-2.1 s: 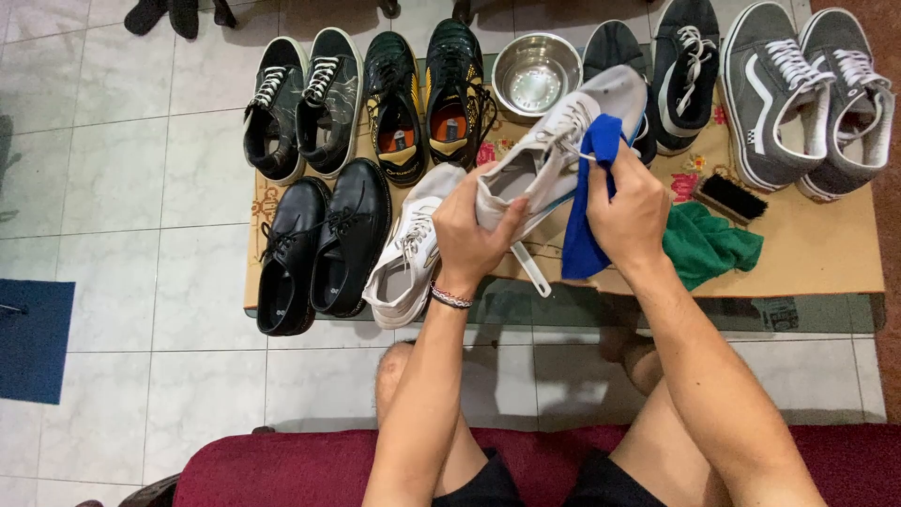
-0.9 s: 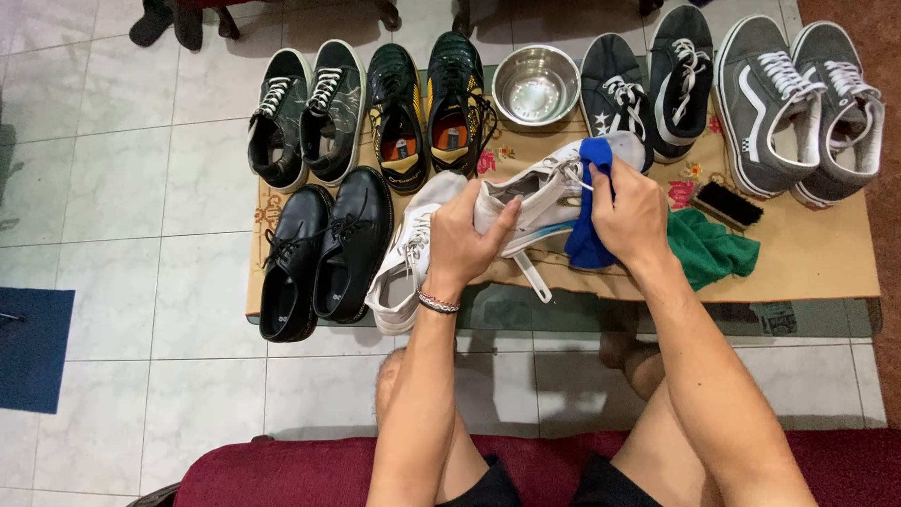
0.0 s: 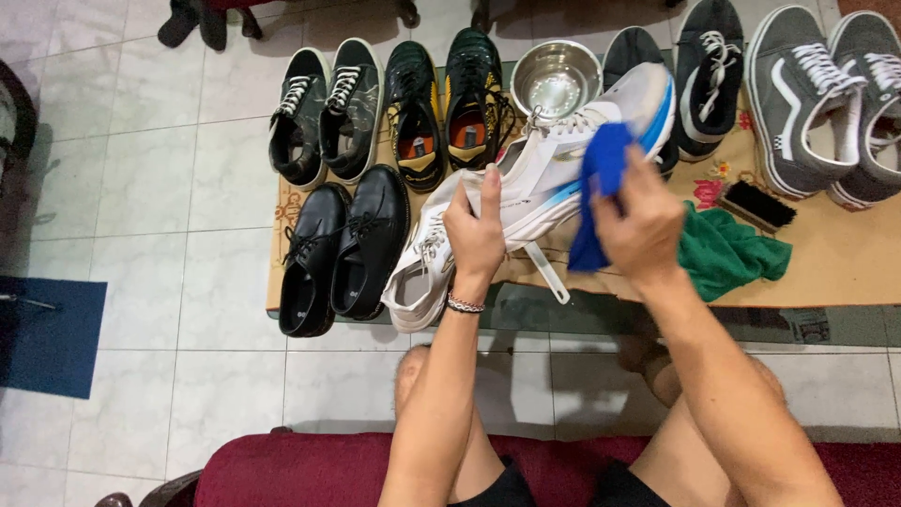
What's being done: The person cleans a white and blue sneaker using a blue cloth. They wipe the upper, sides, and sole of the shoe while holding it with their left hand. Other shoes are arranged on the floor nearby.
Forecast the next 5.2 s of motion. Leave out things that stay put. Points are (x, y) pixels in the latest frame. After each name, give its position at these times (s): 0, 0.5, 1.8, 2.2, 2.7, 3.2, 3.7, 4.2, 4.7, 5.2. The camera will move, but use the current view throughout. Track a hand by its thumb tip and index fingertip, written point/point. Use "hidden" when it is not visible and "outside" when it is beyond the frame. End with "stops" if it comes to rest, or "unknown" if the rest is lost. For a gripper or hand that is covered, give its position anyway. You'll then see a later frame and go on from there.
white and blue sneaker: (566, 158) (567, 162) (588, 154) (579, 160) (577, 148) (576, 155) (574, 156) (578, 163) (587, 157) (585, 153)
blue cloth: (597, 190) (626, 167) (610, 175) (617, 162) (557, 201) (534, 237) (590, 217) (601, 169) (541, 214) (547, 229)
left hand: (492, 179)/(492, 188) (487, 174)/(487, 184) (522, 169)/(507, 174) (516, 174)/(503, 179) (511, 172)/(499, 180) (510, 171)/(502, 189) (523, 167)/(512, 181) stops
right hand: (598, 182)/(610, 172) (631, 168)/(643, 143) (613, 189)/(614, 158) (624, 178)/(626, 154) (558, 225)/(554, 198) (543, 241)/(537, 212) (600, 191)/(607, 160) (596, 192)/(608, 163) (541, 236)/(543, 203) (556, 226)/(558, 195)

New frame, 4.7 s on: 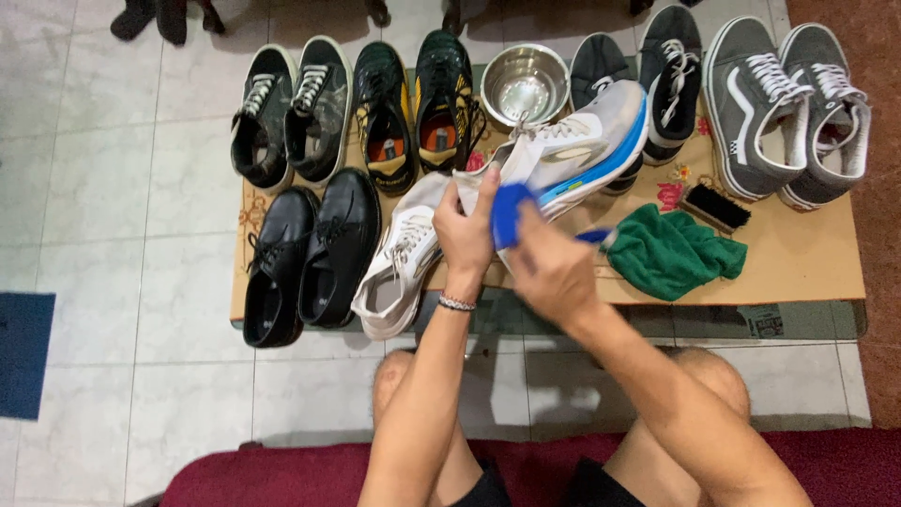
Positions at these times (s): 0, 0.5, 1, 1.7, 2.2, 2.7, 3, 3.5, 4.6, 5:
blue cloth: (512, 218) (519, 234) (552, 219) (506, 236) (541, 230) (578, 207) (529, 237) (565, 220) (500, 235) (515, 206)
right hand: (513, 240)/(514, 207) (527, 230)/(528, 200) (566, 191)/(573, 162) (506, 247)/(509, 216) (546, 208)/(550, 179) (588, 178)/(595, 149) (532, 218)/(536, 189) (572, 191)/(584, 162) (510, 238)/(502, 210) (510, 231)/(518, 201)

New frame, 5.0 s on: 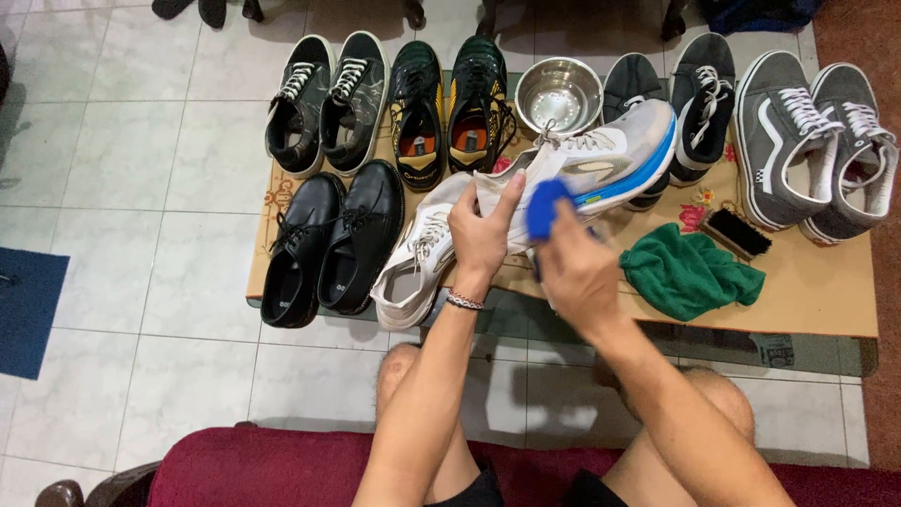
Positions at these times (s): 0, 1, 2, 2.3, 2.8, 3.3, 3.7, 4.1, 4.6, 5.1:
blue cloth: (545, 211) (540, 232) (559, 237) (524, 244) (550, 249) (559, 232) (570, 224) (546, 238) (575, 224) (594, 201)
left hand: (524, 180)/(497, 186) (526, 178)/(505, 182) (511, 177)/(493, 182) (513, 182)/(496, 189) (514, 178)/(499, 189) (509, 180)/(496, 191) (513, 175)/(500, 186) (502, 175)/(489, 183) (517, 170)/(502, 180) (510, 178)/(497, 188)
right hand: (538, 235)/(548, 206) (538, 234)/(544, 209) (570, 221)/(572, 196) (525, 255)/(517, 228) (560, 236)/(555, 210) (576, 223)/(573, 195) (583, 218)/(576, 190) (559, 230)/(551, 205) (589, 206)/(582, 179) (609, 196)/(606, 167)

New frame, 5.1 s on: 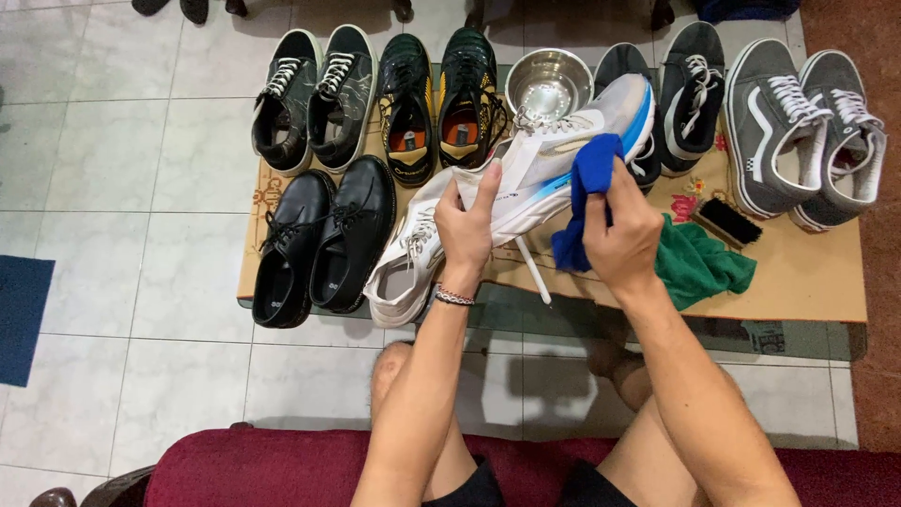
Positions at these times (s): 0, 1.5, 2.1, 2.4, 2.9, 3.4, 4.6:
blue cloth: (584, 194) (560, 193) (532, 222) (602, 197) (584, 204) (561, 202) (576, 209)
left hand: (500, 172)/(487, 182) (508, 172)/(487, 180) (507, 174)/(492, 184) (505, 175)/(485, 180) (496, 169)/(484, 181) (497, 165)/(479, 175) (528, 184)/(510, 172)
right hand: (599, 188)/(596, 159) (562, 219)/(567, 188) (535, 238)/(535, 214) (623, 178)/(625, 146) (598, 190)/(612, 159) (562, 206)/(571, 177) (588, 190)/(590, 163)

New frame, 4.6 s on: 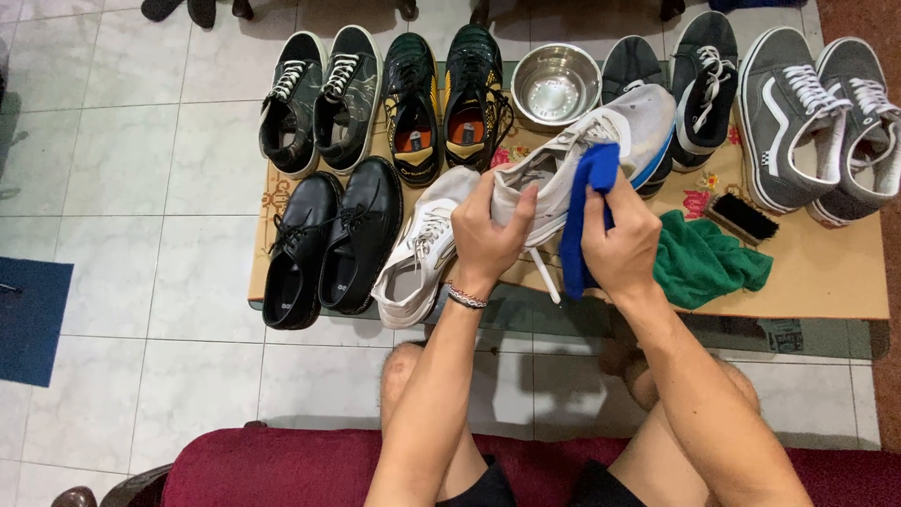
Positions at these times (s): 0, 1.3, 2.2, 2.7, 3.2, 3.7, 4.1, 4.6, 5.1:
white and blue sneaker: (577, 162) (568, 160) (575, 169) (570, 178) (571, 189) (575, 196) (567, 193) (572, 187) (560, 177)
blue cloth: (584, 208) (571, 191) (593, 188) (592, 219) (612, 225) (635, 215) (622, 222) (630, 200) (592, 182)
left hand: (535, 185)/(516, 172) (517, 177)/(504, 190) (527, 192)/(508, 173) (524, 193)/(508, 178) (513, 189)/(498, 196) (518, 187)/(500, 203) (512, 185)/(489, 207) (500, 178)/(487, 210) (493, 178)/(498, 208)
right hand: (596, 189)/(598, 161) (572, 208)/(576, 180) (596, 193)/(597, 172) (608, 183)/(600, 173) (630, 182)/(630, 184) (660, 166)/(659, 159) (638, 177)/(638, 176) (657, 163)/(658, 144) (593, 195)/(599, 171)

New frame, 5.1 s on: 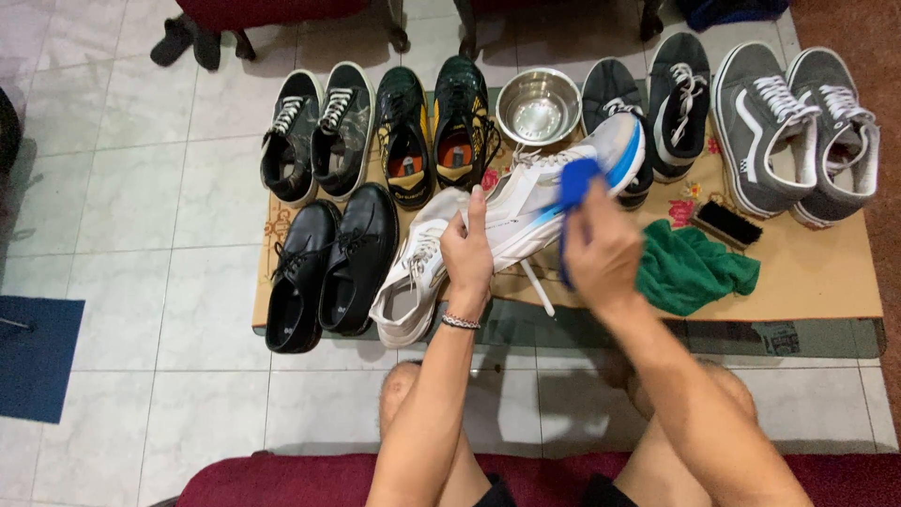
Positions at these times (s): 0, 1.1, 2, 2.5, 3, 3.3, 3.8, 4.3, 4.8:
white and blue sneaker: (546, 194) (547, 174) (541, 173) (545, 181) (556, 183) stops
blue cloth: (576, 197) (551, 245) (519, 230) (506, 266) (568, 229) (552, 261) (554, 231) (526, 225) (526, 267)
left hand: (482, 198)/(489, 227) (500, 191)/(483, 199) (495, 192)/(484, 200) (497, 198)/(484, 206) (508, 187)/(499, 197) (509, 193)/(494, 204) stops
right hand: (578, 210)/(581, 186) (551, 232)/(549, 207) (528, 251)/(520, 231) (516, 265)/(507, 247) (571, 207)/(565, 182) (548, 228)/(548, 203) (557, 220)/(558, 197) (532, 250)/(524, 224) (522, 258)/(517, 233)

